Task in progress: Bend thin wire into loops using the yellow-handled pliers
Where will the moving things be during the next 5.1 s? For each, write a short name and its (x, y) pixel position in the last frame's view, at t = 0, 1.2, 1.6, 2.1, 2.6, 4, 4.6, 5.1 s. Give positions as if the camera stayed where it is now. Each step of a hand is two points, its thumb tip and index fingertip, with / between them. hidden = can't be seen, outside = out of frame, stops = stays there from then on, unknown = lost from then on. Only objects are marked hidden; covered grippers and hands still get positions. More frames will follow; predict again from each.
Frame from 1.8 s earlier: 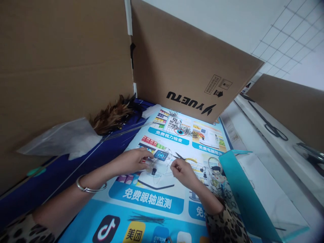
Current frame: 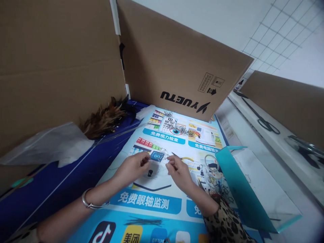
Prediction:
small clear plastic bag: (157, 165) (159, 169) (159, 168) (157, 167) (150, 159) (149, 164) (152, 162) (153, 161)
small bunch of thin wire loops: (165, 151) (165, 151) (165, 151) (165, 151) (164, 151) (152, 157) stops
left hand: (150, 163)/(151, 162) (158, 167)/(159, 165) (158, 164)/(159, 165) (155, 162)/(157, 163) (149, 154)/(151, 155) (149, 155)/(153, 154) (151, 156)/(155, 152) (151, 155)/(155, 151)
right hand: (167, 166)/(167, 159) (164, 168)/(163, 164) (165, 166)/(163, 165) (165, 166)/(164, 163) (162, 157)/(164, 149) (157, 157)/(157, 155) (159, 156)/(160, 151) (160, 157)/(160, 153)

